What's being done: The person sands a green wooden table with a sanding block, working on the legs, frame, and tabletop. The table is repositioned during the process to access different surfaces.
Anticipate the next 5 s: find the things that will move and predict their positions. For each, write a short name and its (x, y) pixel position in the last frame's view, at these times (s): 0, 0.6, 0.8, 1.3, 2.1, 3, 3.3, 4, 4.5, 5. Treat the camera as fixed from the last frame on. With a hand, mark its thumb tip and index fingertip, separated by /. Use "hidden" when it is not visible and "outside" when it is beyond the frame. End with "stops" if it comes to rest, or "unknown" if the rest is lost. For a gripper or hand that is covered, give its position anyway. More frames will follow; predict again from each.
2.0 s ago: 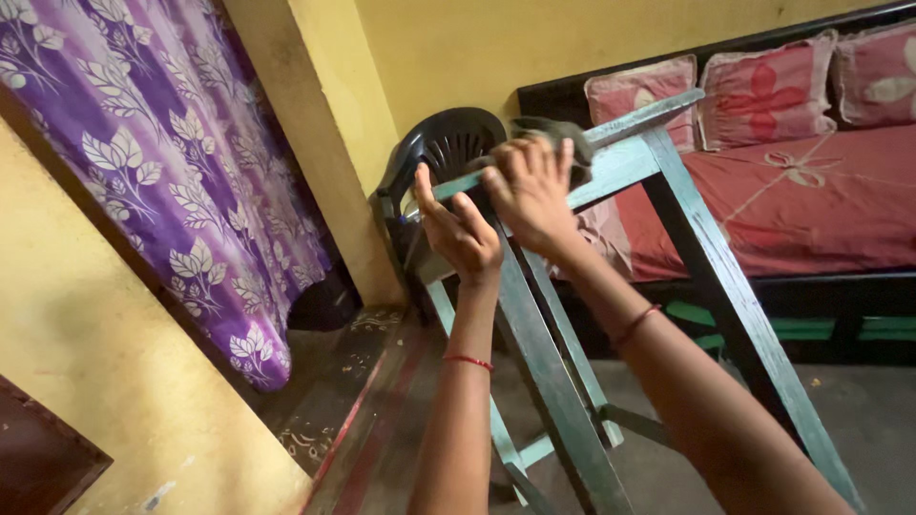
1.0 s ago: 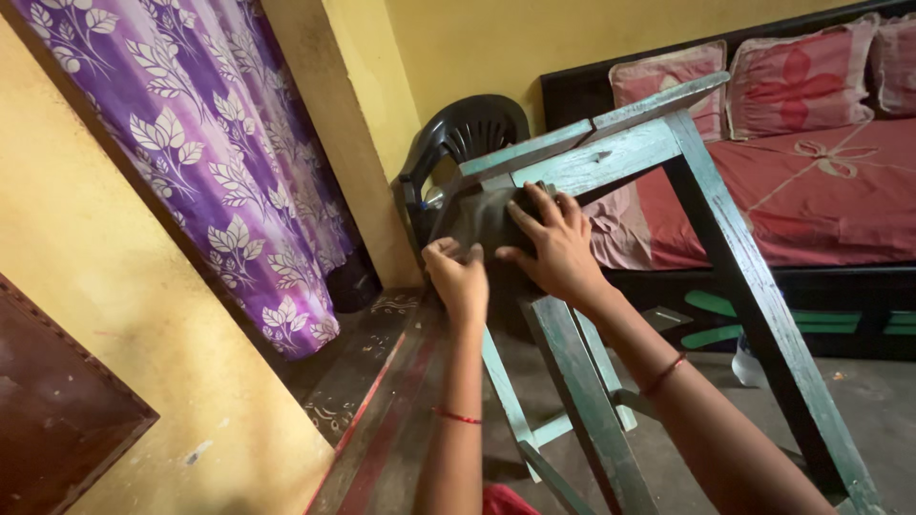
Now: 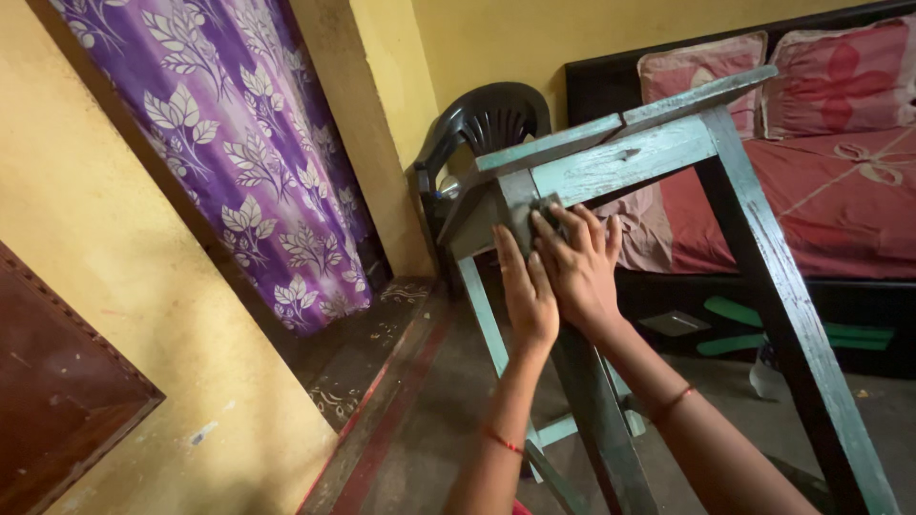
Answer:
green wooden table: (644, 265) (638, 258) (641, 259) (637, 267) (640, 257) (636, 249) (641, 257) (636, 249) (635, 242) (639, 254)
dark grey sanding pad: (541, 222) (519, 187) (523, 204) (556, 257) (547, 270) (570, 291) (576, 291) (582, 185) (722, 163) (775, 224)
left hand: (534, 255)/(502, 227) (525, 211)/(485, 185) (530, 229)/(491, 201) (552, 275)/(518, 241) (502, 262)/(495, 220) (542, 257)/(506, 233) (537, 257)/(513, 234) (578, 251)/(513, 235) stops
right hand: (538, 251)/(538, 214) (525, 210)/(522, 176) (532, 230)/(533, 189) (563, 274)/(580, 238) (544, 266)/(546, 257) (560, 259)/(537, 272) (569, 299)/(571, 294) (575, 218)/(568, 181) (725, 158)/(759, 137) (782, 224)/(782, 233)

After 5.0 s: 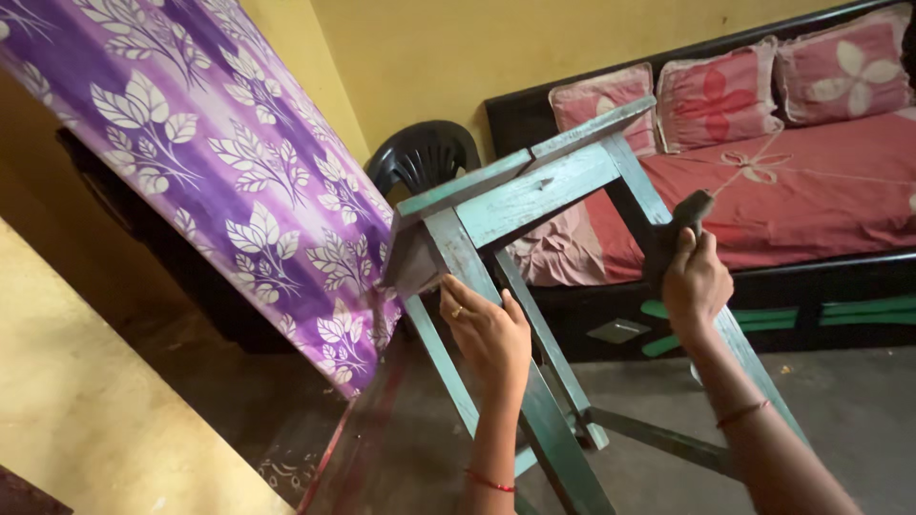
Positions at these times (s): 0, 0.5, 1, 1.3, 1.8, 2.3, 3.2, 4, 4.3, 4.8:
green wooden table: (558, 279) (560, 276) (555, 283) (555, 278) (560, 275) (555, 280) (575, 296) (575, 292) (575, 293) (585, 295)
dark grey sanding pad: (676, 236) (589, 193) (516, 263) (542, 221) (464, 274) (468, 287) (533, 290) (665, 278) (701, 290) (736, 307)
left hand: (504, 289)/(442, 278) (508, 288)/(446, 276) (482, 292)/(444, 279) (444, 309)/(445, 283) (431, 314)/(452, 284) (439, 223)/(396, 202) (496, 203)/(465, 202) (622, 227)/(596, 164) (607, 265)/(584, 179) (556, 284)/(548, 225)
right hand: (680, 235)/(683, 243) (601, 170)/(600, 173) (512, 241)/(508, 241) (524, 248)/(528, 236) (445, 310)/(473, 252) (465, 327)/(499, 279) (539, 342)/(558, 267) (678, 325)/(674, 248) (708, 338)/(701, 256) (716, 335)/(755, 278)

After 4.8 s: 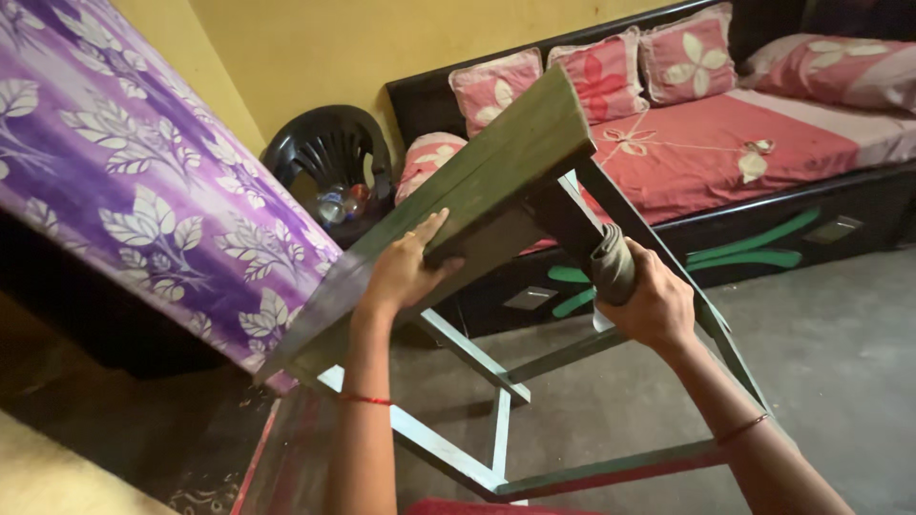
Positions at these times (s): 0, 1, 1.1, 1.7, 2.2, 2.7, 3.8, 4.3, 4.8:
green wooden table: (487, 272) (561, 236) (572, 238) (619, 233) (616, 240) (632, 243) (624, 208) (614, 208) (609, 201)
dark grey sanding pad: (613, 266) (775, 259) (789, 258) (856, 274) (842, 285) (870, 282) (676, 224) (651, 219) (598, 206)
left hand: (459, 265)/(445, 208) (579, 257)/(615, 194) (604, 252)/(641, 190) (727, 227)/(756, 189) (737, 228)/(756, 196) (741, 241)/(767, 204) (516, 225)/(501, 231) (511, 215)/(497, 238) (505, 195)/(499, 213)
right hand: (600, 293)/(624, 239) (738, 275)/(780, 244) (750, 271)/(794, 247) (809, 276)/(851, 275) (797, 284)/(846, 278) (825, 286)/(865, 276) (650, 232)/(641, 224) (624, 225)/(616, 220) (571, 201)/(574, 195)

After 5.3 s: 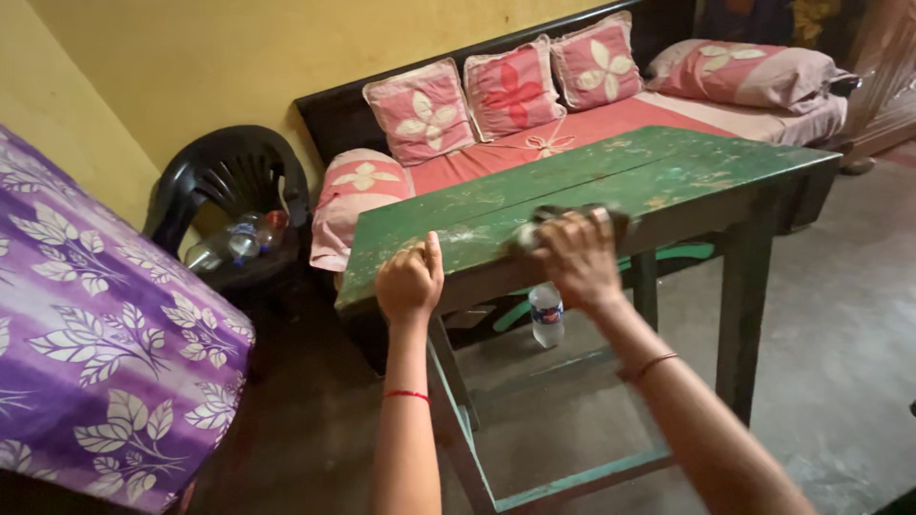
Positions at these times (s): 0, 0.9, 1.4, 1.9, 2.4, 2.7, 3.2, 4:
green wooden table: (572, 243) (560, 246) (559, 254) (571, 243) (570, 241) (569, 238) (570, 245) (564, 227)
dark grey sanding pad: (570, 229) (768, 169) (615, 212) (798, 160) (794, 164) (695, 183) (617, 203) (543, 220)
left hand: (430, 237)/(427, 258) (434, 239)/(430, 261) (433, 239)/(429, 259) (433, 239)/(431, 260) (429, 238)/(427, 259) (429, 235)/(427, 256) (433, 233)/(427, 250) (453, 239)/(440, 246)
right hand: (539, 251)/(543, 225) (737, 168)/(737, 161) (595, 229)/(581, 215) (761, 167)/(764, 150) (756, 163)/(756, 161) (656, 182)/(663, 181) (566, 216)/(566, 214) (508, 226)/(518, 220)

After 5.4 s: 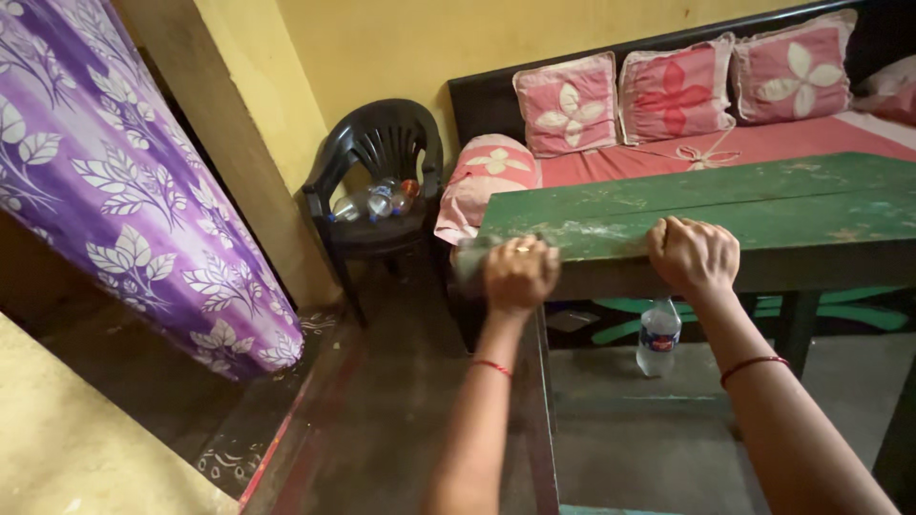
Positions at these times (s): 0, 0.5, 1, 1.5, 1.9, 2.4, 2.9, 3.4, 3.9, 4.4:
green wooden table: (708, 250) (722, 246) (734, 249) (731, 257) (730, 249) (738, 269) (743, 272) (737, 255) (736, 245) (723, 246)
dark grey sanding pad: (494, 262) (468, 268) (585, 253) (601, 255) (602, 240) (740, 236) outside outside (615, 241) (561, 274)
left hand: (553, 248)/(541, 246) (508, 240)/(503, 243) (663, 226)/(656, 224) (559, 234)/(553, 226) (555, 232)/(554, 219) (551, 233)/(544, 244) (542, 231)/(533, 246) (550, 225)/(544, 241) (550, 211)/(558, 226) (546, 208)/(556, 228)
right hand: (661, 222)/(669, 240) (670, 220)/(675, 233) (667, 216)/(672, 226) (669, 214)/(674, 230) (604, 234)/(616, 206) (675, 262)/(694, 228) outside outside (593, 282)/(578, 240) (523, 311)/(531, 279)

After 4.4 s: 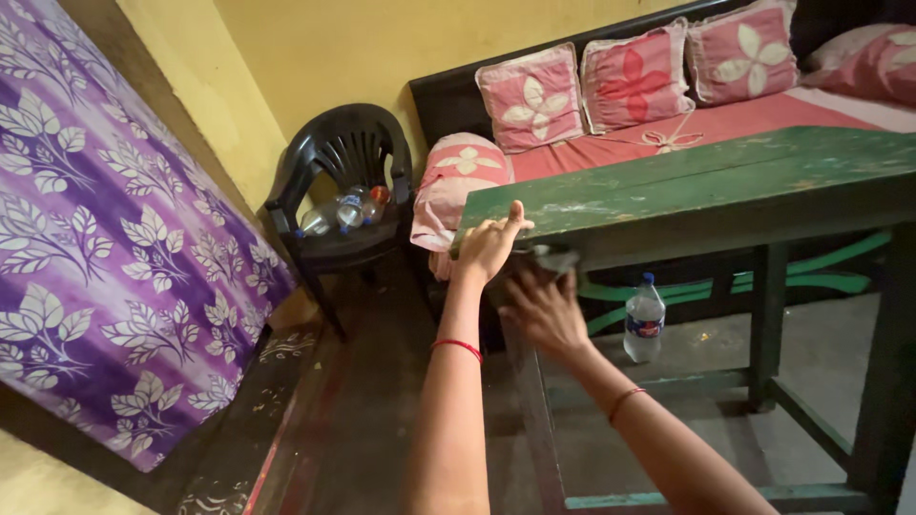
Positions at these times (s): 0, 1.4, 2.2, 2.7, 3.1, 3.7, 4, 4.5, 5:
green wooden table: (694, 229) (723, 241) (699, 234) (696, 231) (697, 226) (692, 226) (689, 233) (694, 228) (709, 230)
dark grey sanding pad: (541, 272) (857, 237) outside (902, 330) outside outside outside (888, 368) (751, 206)
left hand: (518, 207)/(531, 226) (627, 249)/(604, 220) (711, 229)/(687, 201) (672, 223)/(684, 194) (678, 224)/(688, 194) (678, 225)/(689, 194) (675, 225)/(686, 196) (676, 225)/(687, 195) (686, 241)/(688, 191)
right hand: (506, 312)/(512, 280) (791, 244)/(818, 229) (896, 214)/outside (878, 337)/outside (893, 254)/(884, 233) (901, 267)/outside (878, 260)/outside (874, 351)/outside (739, 213)/(789, 165)

